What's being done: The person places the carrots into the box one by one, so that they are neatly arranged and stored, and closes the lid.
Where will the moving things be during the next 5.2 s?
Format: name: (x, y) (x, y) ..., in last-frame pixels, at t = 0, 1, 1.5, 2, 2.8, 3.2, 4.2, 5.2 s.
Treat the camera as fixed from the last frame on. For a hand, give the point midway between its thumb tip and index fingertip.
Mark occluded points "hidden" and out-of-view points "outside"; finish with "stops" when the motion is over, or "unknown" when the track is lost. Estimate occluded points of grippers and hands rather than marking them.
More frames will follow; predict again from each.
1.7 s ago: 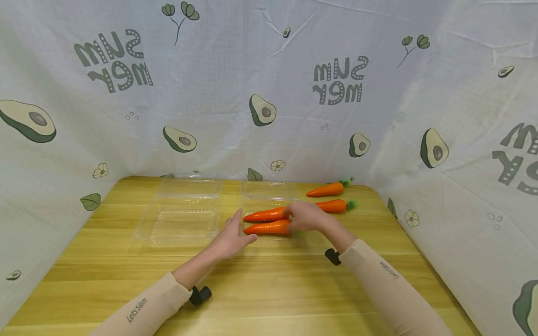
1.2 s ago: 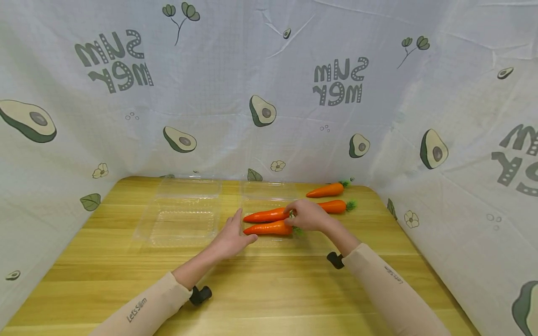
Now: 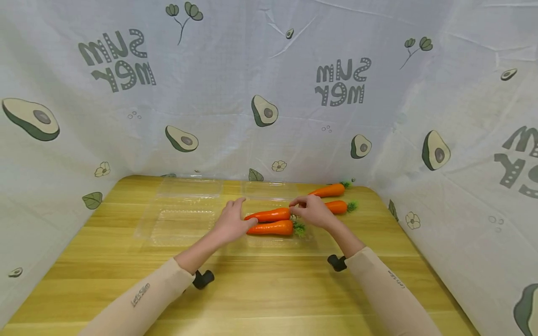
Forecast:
left hand: (261, 209) (246, 200) (220, 200) (195, 204) (155, 211) (147, 215) (155, 220) (156, 218)
right hand: (299, 210) (301, 201) (303, 200) (298, 201) (306, 199) (310, 199) (320, 197) (334, 197)

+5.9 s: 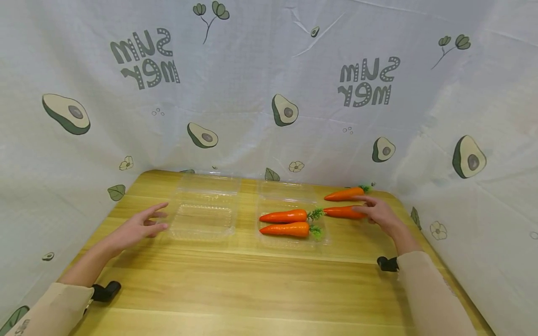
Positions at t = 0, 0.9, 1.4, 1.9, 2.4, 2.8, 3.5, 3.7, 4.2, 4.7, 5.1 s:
orange toy carrot with green top: (346, 213) (346, 210) (346, 210) (347, 211) (349, 213) (349, 213) (351, 211) (353, 210) (352, 207) (347, 203) (339, 200)
right hand: (362, 206) (367, 208) (368, 210) (368, 211) (369, 213) (370, 214) (372, 212) (373, 211) (373, 205) (369, 202) (360, 199)

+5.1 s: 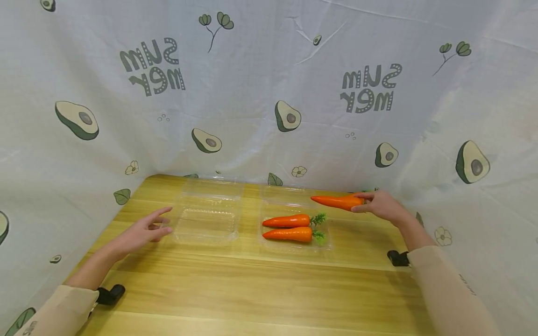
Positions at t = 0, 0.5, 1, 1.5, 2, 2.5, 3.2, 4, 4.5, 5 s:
orange toy carrot with green top: (340, 203) (329, 199) (313, 196) (298, 196) (283, 195) (264, 197) (237, 201) (219, 204) (211, 207) (208, 206)
right hand: (363, 204) (351, 201) (336, 197) (319, 198) (304, 198) (286, 198) (260, 201) (240, 204) (231, 207) (231, 209)

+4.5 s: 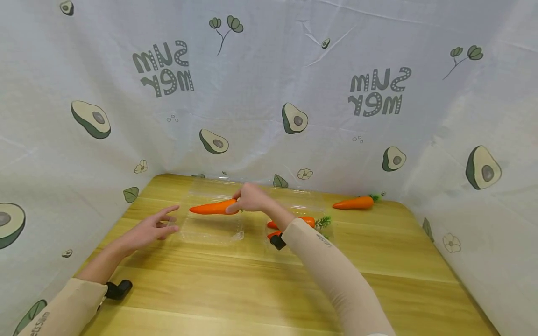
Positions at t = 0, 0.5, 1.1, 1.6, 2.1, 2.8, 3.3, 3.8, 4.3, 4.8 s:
orange toy carrot with green top: (217, 207) (214, 206) (209, 207) (209, 211) (211, 217) (210, 218) (210, 216) stops
right hand: (237, 207) (237, 210) (229, 210) (231, 213) (233, 218) (232, 221) (231, 217) (231, 217) (231, 215) (232, 208)

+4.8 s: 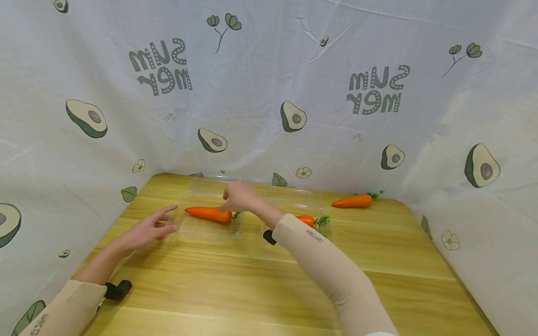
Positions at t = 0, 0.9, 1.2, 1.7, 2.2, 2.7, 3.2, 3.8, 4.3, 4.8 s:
right hand: (231, 207) (264, 197) (279, 194) (301, 190) (320, 189) (337, 192) (347, 195) (354, 199) (362, 199) (370, 200)

